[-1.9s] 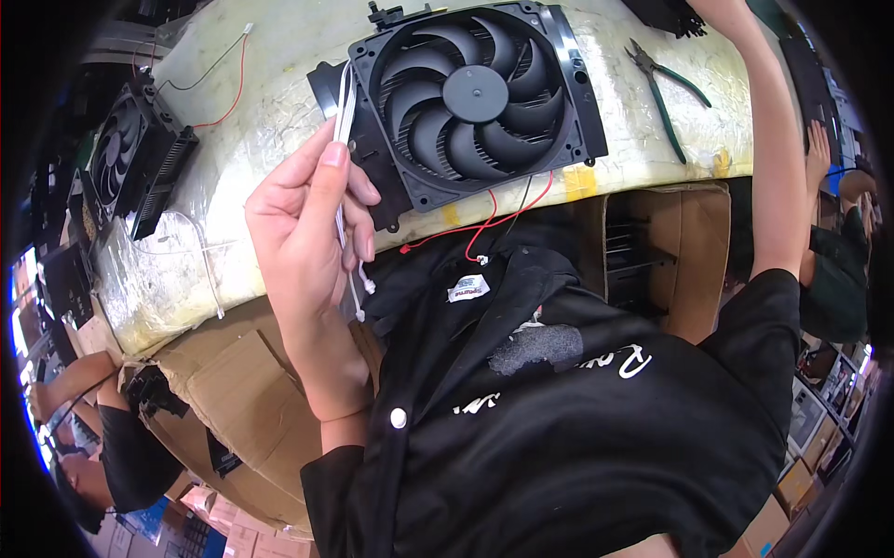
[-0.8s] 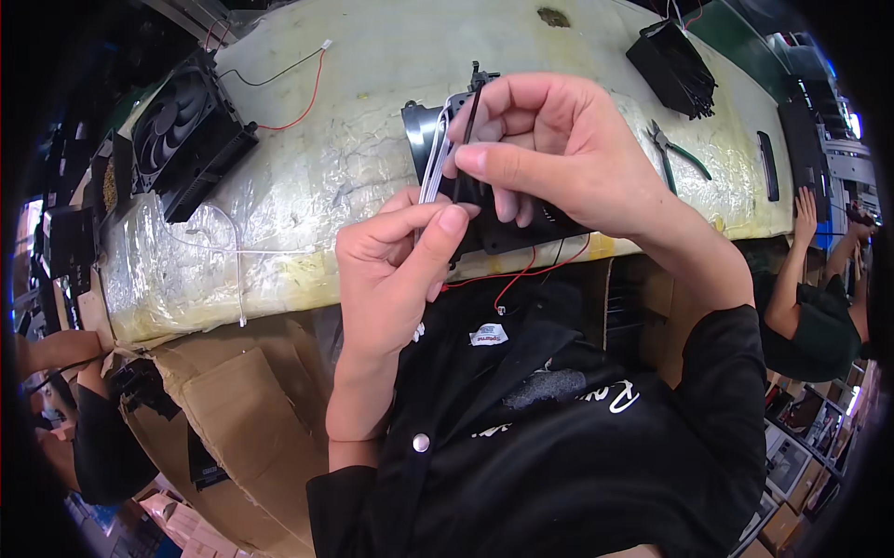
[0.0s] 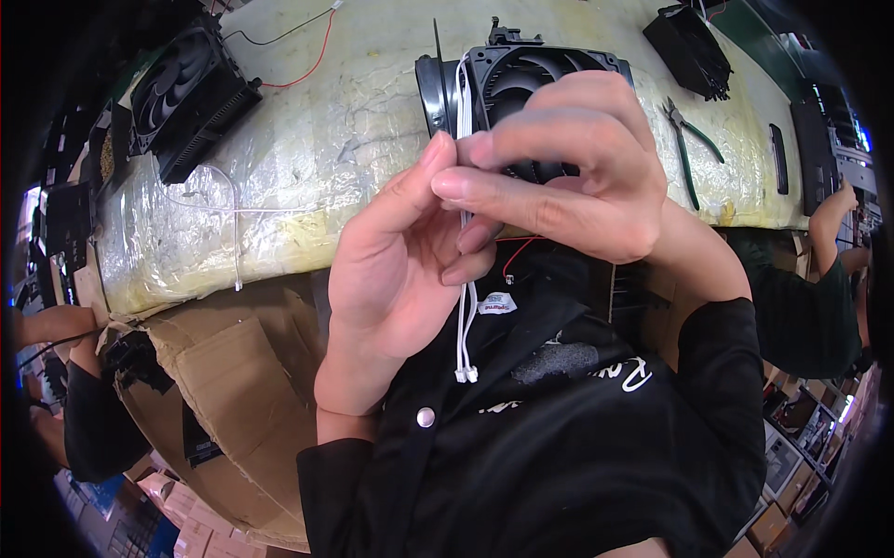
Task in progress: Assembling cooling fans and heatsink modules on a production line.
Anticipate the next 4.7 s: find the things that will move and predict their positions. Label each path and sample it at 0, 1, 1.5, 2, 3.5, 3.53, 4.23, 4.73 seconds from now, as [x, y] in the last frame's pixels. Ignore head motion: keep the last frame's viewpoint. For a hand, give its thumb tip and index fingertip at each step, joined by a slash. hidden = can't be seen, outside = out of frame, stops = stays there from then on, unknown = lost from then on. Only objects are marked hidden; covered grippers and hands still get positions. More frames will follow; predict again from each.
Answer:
black zip tie: [440, 77] [464, 78] [463, 81] hidden hidden hidden hidden [489, 154]
left hand: [400, 145]/[476, 135] [425, 179]/[437, 146] [427, 177]/[438, 148] [450, 199]/[458, 172] [464, 154]/[440, 115] [465, 154]/[441, 114] [467, 150]/[442, 113] [484, 170]/[482, 148]
right hand: [484, 200]/[454, 171] [466, 39]/[455, 22] [465, 47]/[452, 26] [481, 116]/[463, 105] [496, 114]/[462, 96] [496, 114]/[462, 96] [498, 126]/[464, 83] [508, 146]/[482, 80]

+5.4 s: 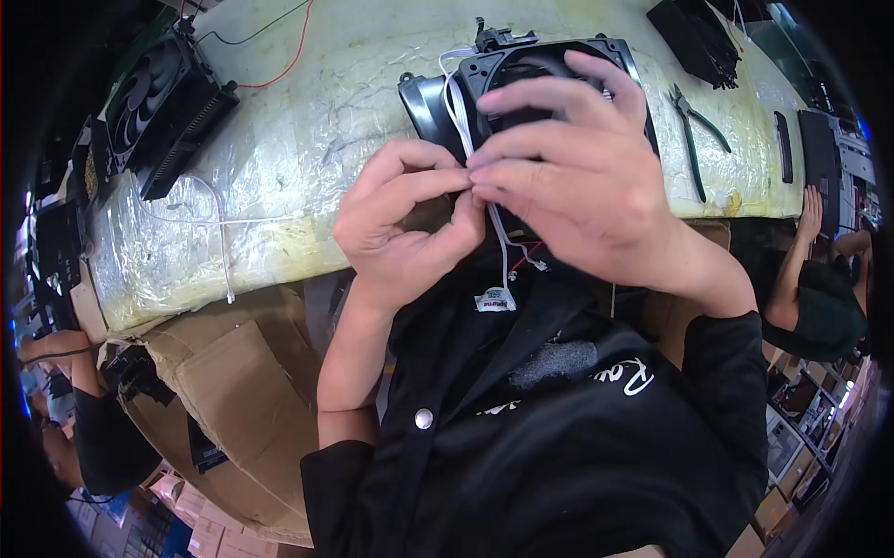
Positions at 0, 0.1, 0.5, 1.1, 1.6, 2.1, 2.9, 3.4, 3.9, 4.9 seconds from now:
black fan and heatsink module with wires: [542, 126] [542, 126] [542, 126] [542, 126] [542, 126] [542, 126] [542, 126] [542, 126] [609, 67] [739, 238]
black zip tie: [468, 181] [468, 188] [480, 180] [447, 181] [435, 187] [412, 162] [471, 144] hidden hidden hidden
green-handled cutting pliers: [691, 123] [691, 123] [691, 123] [691, 123] [691, 123] [598, 163] [669, 122] [663, 128] stops
left hand: [472, 190]/[471, 171] [472, 192]/[471, 164] [468, 188]/[479, 169] [428, 180]/[443, 157] [446, 169]/[444, 159] [432, 160]/[420, 147] [312, 233]/[308, 228] [366, 252]/[349, 231] outside outside
right hand: [507, 196]/[493, 177] [502, 193]/[493, 182] [509, 186]/[502, 176] [488, 192]/[495, 183] [684, 146]/[702, 120] [669, 183]/[633, 114] [684, 154]/[663, 98] [578, 201]/[575, 124] [628, 126]/[604, 70] [762, 288]/[747, 227]

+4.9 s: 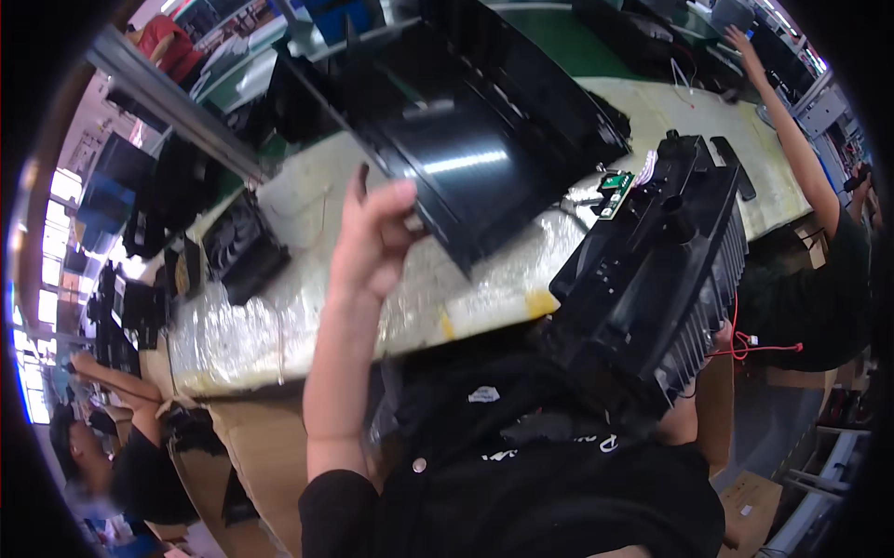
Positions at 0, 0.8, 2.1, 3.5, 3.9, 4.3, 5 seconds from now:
black fan and heatsink module with wires: [657, 279] [527, 306] [531, 295] [520, 286] [533, 284] [534, 280] [490, 254]
black plastic U-shaped housing: [461, 133] [455, 216] [435, 233] [436, 228] [438, 223] [446, 233] [453, 208]
left hand: [401, 183]/[383, 157] [385, 251]/[359, 229] [371, 277]/[373, 250] [366, 273]/[369, 245] [374, 273]/[371, 244] [365, 242]/[367, 236] [419, 303]/[410, 278]
right hand: [705, 310]/[672, 265] [610, 310]/[561, 278] [589, 299]/[554, 265] [577, 295]/[548, 261] [581, 301]/[549, 262] [563, 291]/[554, 258] [633, 203]/[608, 202]

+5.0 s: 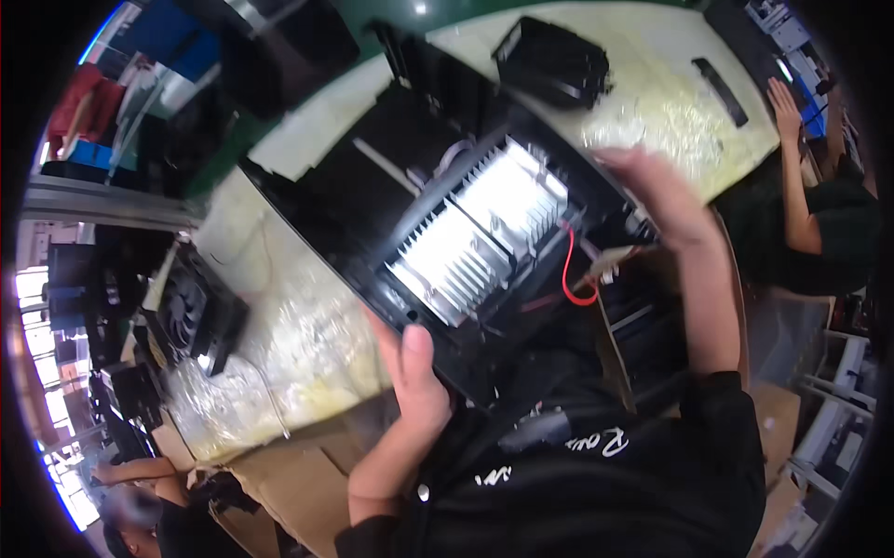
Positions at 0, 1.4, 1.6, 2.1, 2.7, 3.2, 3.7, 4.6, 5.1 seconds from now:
black fan and heatsink module with wires: [475, 237] outside stops
black plastic U-shaped housing: [419, 188] outside stops
black plastic U-shaped housing: [279, 53] [279, 53] [309, 23] [305, 31] [740, 310] [764, 386] [721, 421] [671, 309] [645, 287]
black fan and heatsink module with wires: hidden [190, 110] [212, 107] [214, 114] [235, 97] stops
left hand: [406, 331]/[388, 288] [182, 97]/[162, 126] [198, 114]/[178, 164] [201, 115]/[197, 155] [195, 60]/[183, 91] [691, 457]/[701, 258] [725, 377]/[721, 376] [577, 340]/[579, 327] [550, 365]/[552, 336]
right hand: [640, 156]/[606, 154] outside outside outside unknown

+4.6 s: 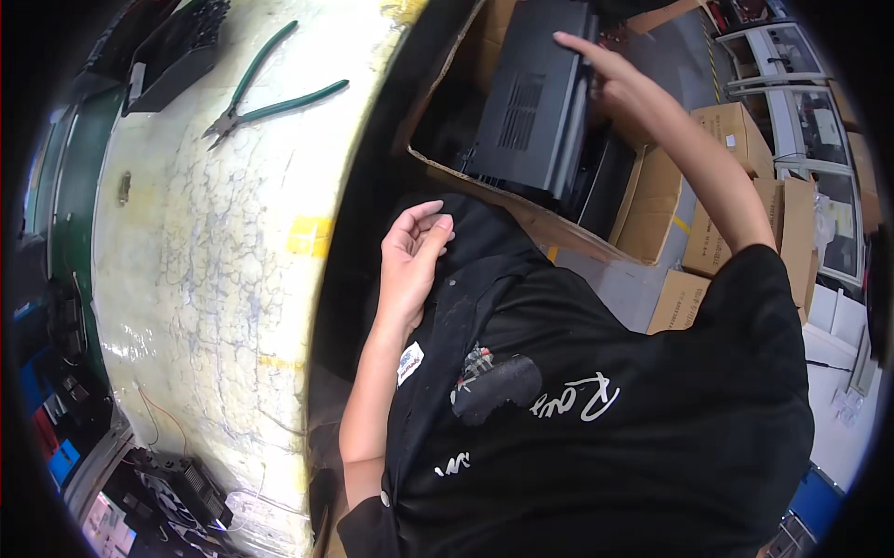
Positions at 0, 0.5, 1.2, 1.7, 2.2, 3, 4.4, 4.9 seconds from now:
black plastic U-shaped housing: [538, 105] [504, 109] hidden hidden hidden hidden hidden hidden
black fan and heatsink module with wires: [62, 333] [62, 333] [62, 333] [66, 293] [65, 278] [83, 452] [187, 343] [187, 343]
left hand: [449, 219]/[444, 204] [444, 268]/[427, 237] [62, 385]/[66, 394] [52, 317]/[77, 350] [56, 280]/[67, 301] [196, 504]/[104, 486] [197, 418]/[187, 402] [196, 414]/[186, 396]
right hand: [556, 43]/[553, 51] [482, 50]/[548, 50] [460, 91]/[462, 81] [451, 87]/[453, 71] [499, 57]/[519, 42] unknown

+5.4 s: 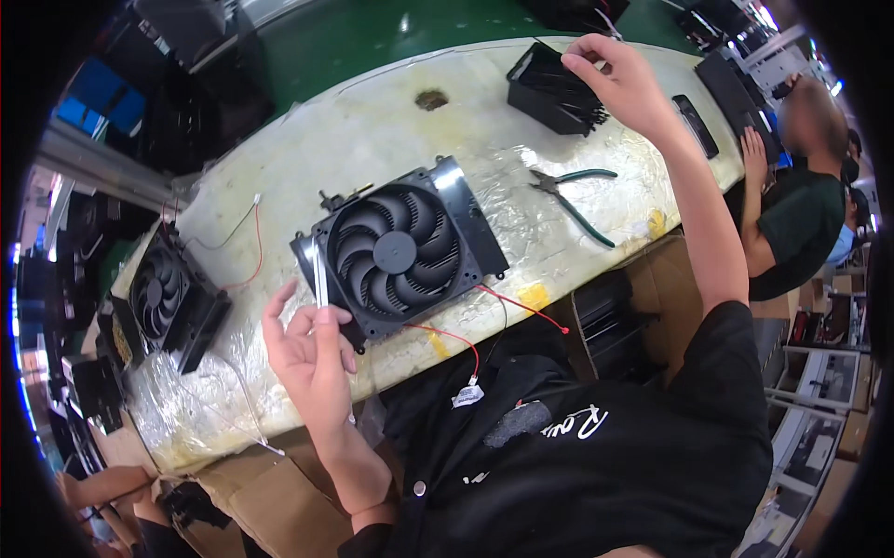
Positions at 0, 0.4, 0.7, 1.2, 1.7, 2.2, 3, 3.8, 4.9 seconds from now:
black zip tie: hidden [348, 303] [341, 304] [328, 273] [318, 246] [314, 244] hidden [333, 290] [330, 280]
left hand: [326, 308]/[304, 280] [345, 303]/[354, 288] [307, 301]/[342, 306] [304, 298]/[336, 288] [323, 310]/[326, 287] [324, 312]/[328, 290] [344, 317]/[336, 301] [339, 300]/[337, 285] [342, 288]/[329, 274]
right hand: [565, 64]/[567, 59] [369, 299]/[365, 271] [355, 280]/[329, 298] [346, 250]/[323, 244] [308, 234]/[313, 234] [306, 241]/[308, 235] [335, 267]/[347, 260] [334, 268]/[318, 257] [341, 280]/[318, 271]

